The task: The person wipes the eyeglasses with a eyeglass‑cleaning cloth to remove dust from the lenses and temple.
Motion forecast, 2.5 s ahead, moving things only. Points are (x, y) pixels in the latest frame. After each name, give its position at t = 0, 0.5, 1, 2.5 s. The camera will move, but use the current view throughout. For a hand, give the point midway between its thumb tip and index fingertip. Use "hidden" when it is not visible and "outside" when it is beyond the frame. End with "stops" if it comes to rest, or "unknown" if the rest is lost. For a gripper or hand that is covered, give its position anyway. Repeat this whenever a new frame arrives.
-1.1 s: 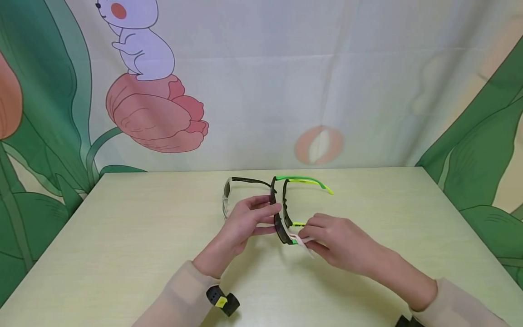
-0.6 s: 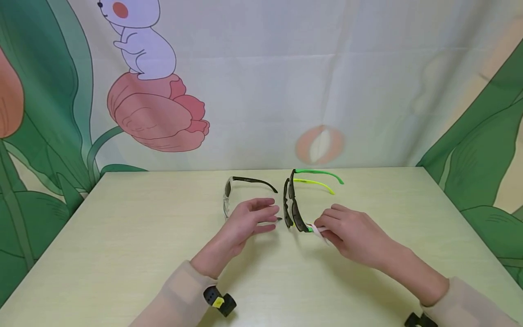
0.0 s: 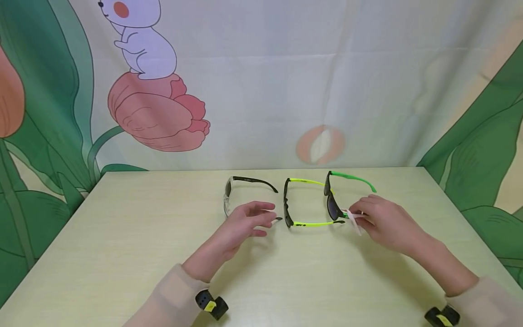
small pale pink cleaning cloth: (353, 220) (358, 219) (345, 217) (375, 213)
left hand: (268, 206) (267, 208) (267, 208) (257, 212)
right hand: (337, 212) (340, 211) (329, 208) (357, 208)

